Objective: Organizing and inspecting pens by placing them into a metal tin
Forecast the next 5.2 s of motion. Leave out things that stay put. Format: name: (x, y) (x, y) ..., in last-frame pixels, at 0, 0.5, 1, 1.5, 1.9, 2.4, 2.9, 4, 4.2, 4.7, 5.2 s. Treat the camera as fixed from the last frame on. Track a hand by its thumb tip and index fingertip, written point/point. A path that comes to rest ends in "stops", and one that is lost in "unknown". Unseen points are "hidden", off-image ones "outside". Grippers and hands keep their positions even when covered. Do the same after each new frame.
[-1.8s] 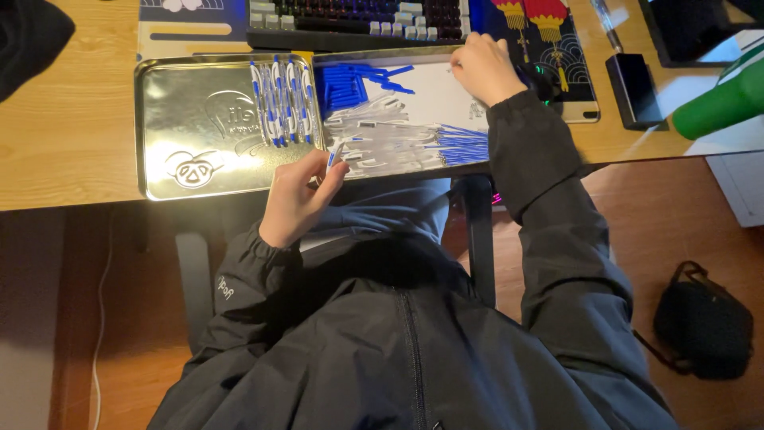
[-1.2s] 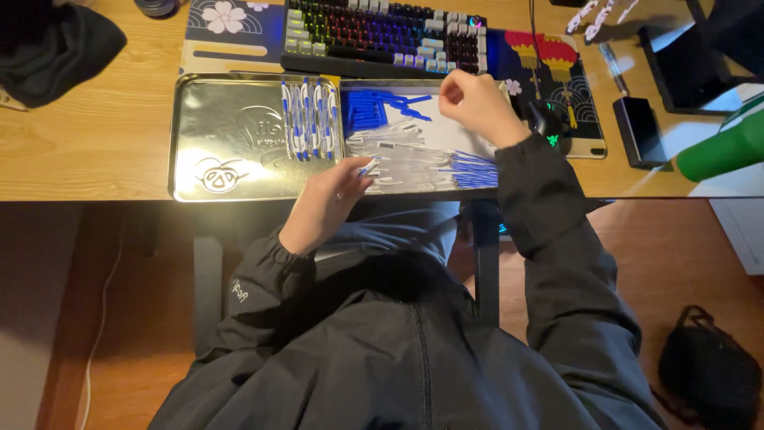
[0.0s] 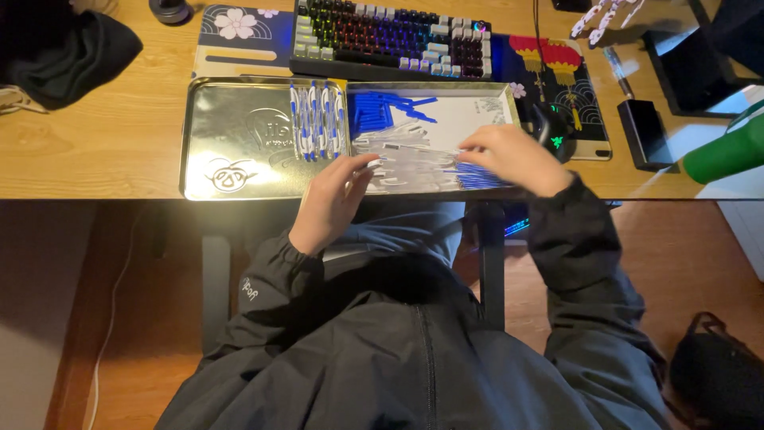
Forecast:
clear pen barrel with white clip: (368, 166) (369, 169) (366, 174) (366, 176) (366, 178) (365, 183) (365, 189) (372, 198) (369, 195) (364, 190) (364, 188)
thin blue ink refill: hidden hidden (484, 170) (466, 143) (449, 142) (432, 188) (430, 202) (408, 196) (400, 194) hidden hidden
left hand: (369, 175)/(381, 160) (370, 177)/(380, 165) (371, 180)/(381, 167) (371, 183)/(380, 167) (372, 186)/(388, 170) (378, 189)/(387, 174) (382, 187)/(385, 186) (386, 197)/(387, 195) (385, 195)/(385, 191) (379, 190)/(383, 179) (378, 189)/(381, 180)
right hand: (461, 156)/(459, 150) (479, 183)/(486, 178) (481, 180)/(487, 174) (462, 162)/(466, 151) (462, 162)/(456, 153) (468, 197)/(420, 177) (498, 215)/(417, 198) (490, 163)/(423, 196) (457, 150)/(406, 182) (417, 99)/(411, 86) (420, 110)/(416, 112)

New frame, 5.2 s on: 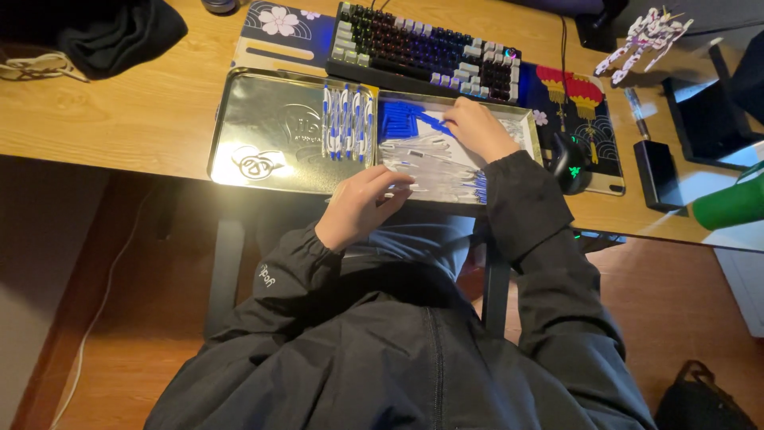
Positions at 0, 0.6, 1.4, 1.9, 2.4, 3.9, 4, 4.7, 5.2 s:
clear pen barrel with white clip: (395, 190) (395, 190) (398, 199) (397, 199) (398, 200) (418, 196) (428, 204) (414, 198) (401, 185)
blue pen plunger: (446, 121) (449, 148) (429, 196) (428, 197) (428, 198) (442, 197) (449, 212) (434, 196) (423, 184)
left hand: (408, 192)/(412, 184) (408, 193)/(411, 184) (414, 203)/(416, 195) (413, 201)/(416, 195) (414, 202)/(418, 196) (410, 198)/(413, 198) (426, 207)/(427, 209) (416, 203)/(411, 200) (398, 188)/(396, 183)
right hand: (449, 124)/(445, 124) (446, 153)/(449, 138) (433, 198)/(444, 190) (434, 199)/(438, 192) (432, 199)/(440, 192) (465, 194)/(450, 173) (427, 210)/(433, 164) (487, 182)/(488, 152) (483, 209)/(505, 147)

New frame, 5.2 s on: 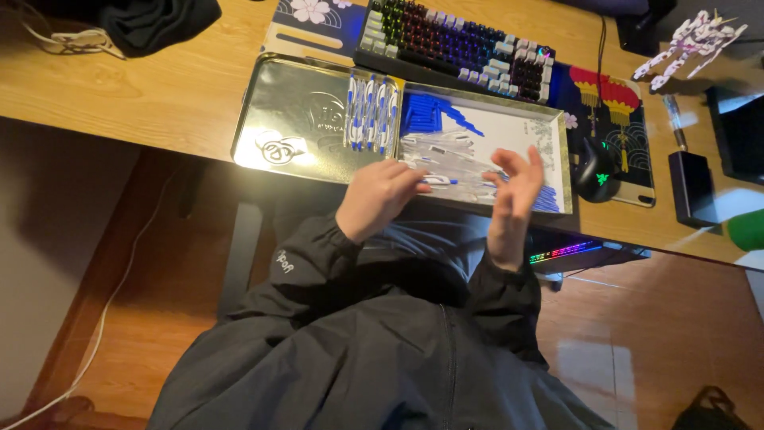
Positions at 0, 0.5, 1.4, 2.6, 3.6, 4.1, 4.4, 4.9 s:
clear pen barrel with white clip: (430, 180) (454, 191) (461, 192) (334, 104) (357, 91) (358, 81) (364, 97) (364, 97)
blue pen plunger: (452, 182) (463, 198) hidden hidden hidden hidden hidden hidden
left hand: (426, 184)/(425, 178) (438, 196)/(438, 188) (447, 199)/(448, 192) (322, 123)/(324, 109) (363, 109)/(351, 106) (362, 102)/(356, 90) (384, 143)/(390, 123) (379, 197)/(375, 182)
right hand: (512, 211)/(538, 150) (516, 167)/(522, 160) (452, 219)/(481, 155) (475, 190)/(516, 146) (466, 192)/(493, 152) (479, 186)/(511, 147) (467, 190)/(472, 184) (460, 217)/(466, 207)

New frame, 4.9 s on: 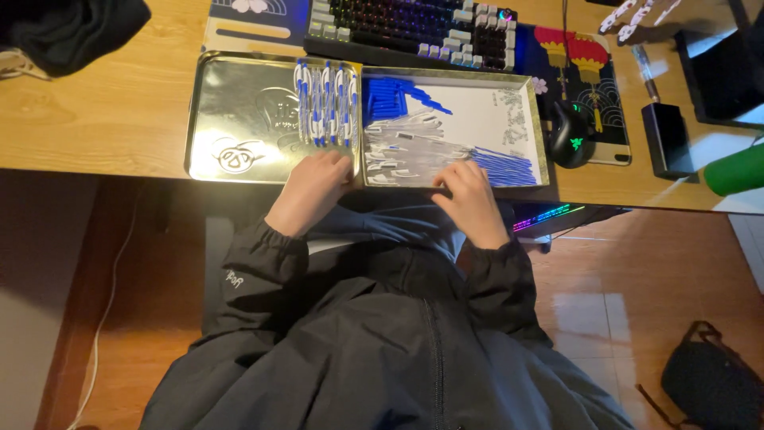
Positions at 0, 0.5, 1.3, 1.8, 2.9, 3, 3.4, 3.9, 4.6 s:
clear pen barrel with white clip: hidden hidden hidden hidden (386, 176) (398, 180) stops
left hand: (348, 190)/(341, 176) (356, 187)/(350, 173) (379, 189)/(372, 156) (394, 163)/(398, 160) (406, 186)/(394, 172) (415, 191)/(409, 177) (415, 182)/(416, 172) (411, 185)/(418, 169) (412, 190)/(417, 178)
right hand: (433, 200)/(438, 189) (460, 198)/(468, 189) (456, 165)/(461, 156) (424, 139)/(423, 127) (509, 109)/(503, 115) (505, 104)/(501, 112) (493, 117)/(492, 125) (457, 159)/(460, 148) (423, 185)/(423, 177)

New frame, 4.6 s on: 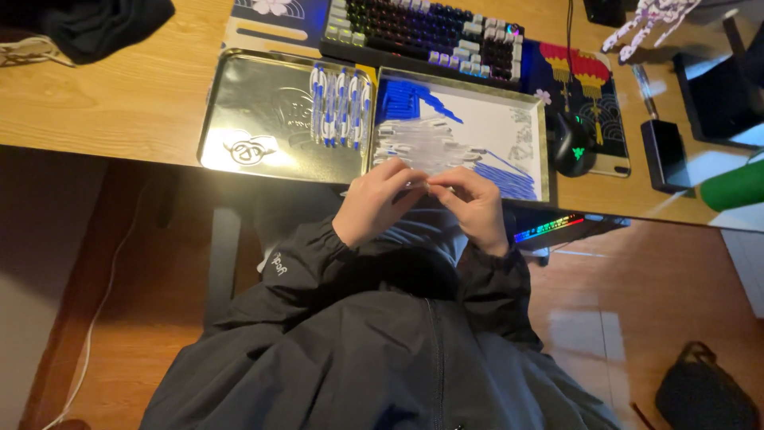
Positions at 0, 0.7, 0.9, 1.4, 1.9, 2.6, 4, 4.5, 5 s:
thin blue ink refill: hidden hidden hidden (484, 175) (491, 172) (504, 157) (422, 177) stops
right hand: (428, 188)/(429, 179) (429, 187)/(428, 184) (420, 195)/(422, 193) (487, 184)/(489, 175) (493, 181)/(495, 175) (495, 164)/(505, 148) (635, 109)/(605, 50) unknown

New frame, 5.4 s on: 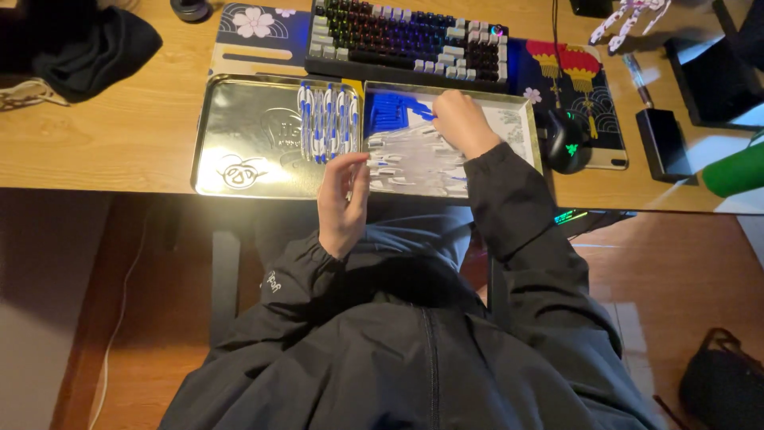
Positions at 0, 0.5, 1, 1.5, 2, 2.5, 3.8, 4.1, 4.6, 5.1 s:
clear pen barrel with white clip: (355, 173) (373, 186) (387, 192) (383, 194) (390, 195) (386, 196) (385, 198) (391, 194) (388, 194) (404, 191)
blue pen plunger: (433, 117) (434, 114) (419, 182) (423, 182) stops
left hand: (362, 167)/(367, 151) (389, 184)/(395, 175) (403, 191)/(405, 180) (404, 191)/(406, 183) (403, 192)/(407, 185) (404, 194)/(405, 189) (403, 195)/(408, 188) (404, 197)/(409, 190) (403, 195)/(408, 188) (409, 196)/(414, 183)
right hand: (438, 121)/(440, 122) (434, 129)/(429, 105) (417, 179)/(421, 170) (427, 176)/(434, 171) (417, 178)/(422, 177) (419, 181)/(421, 187) (419, 184)/(416, 182) (426, 187)/(420, 179) (431, 187)/(427, 179) (425, 190)/(422, 183)

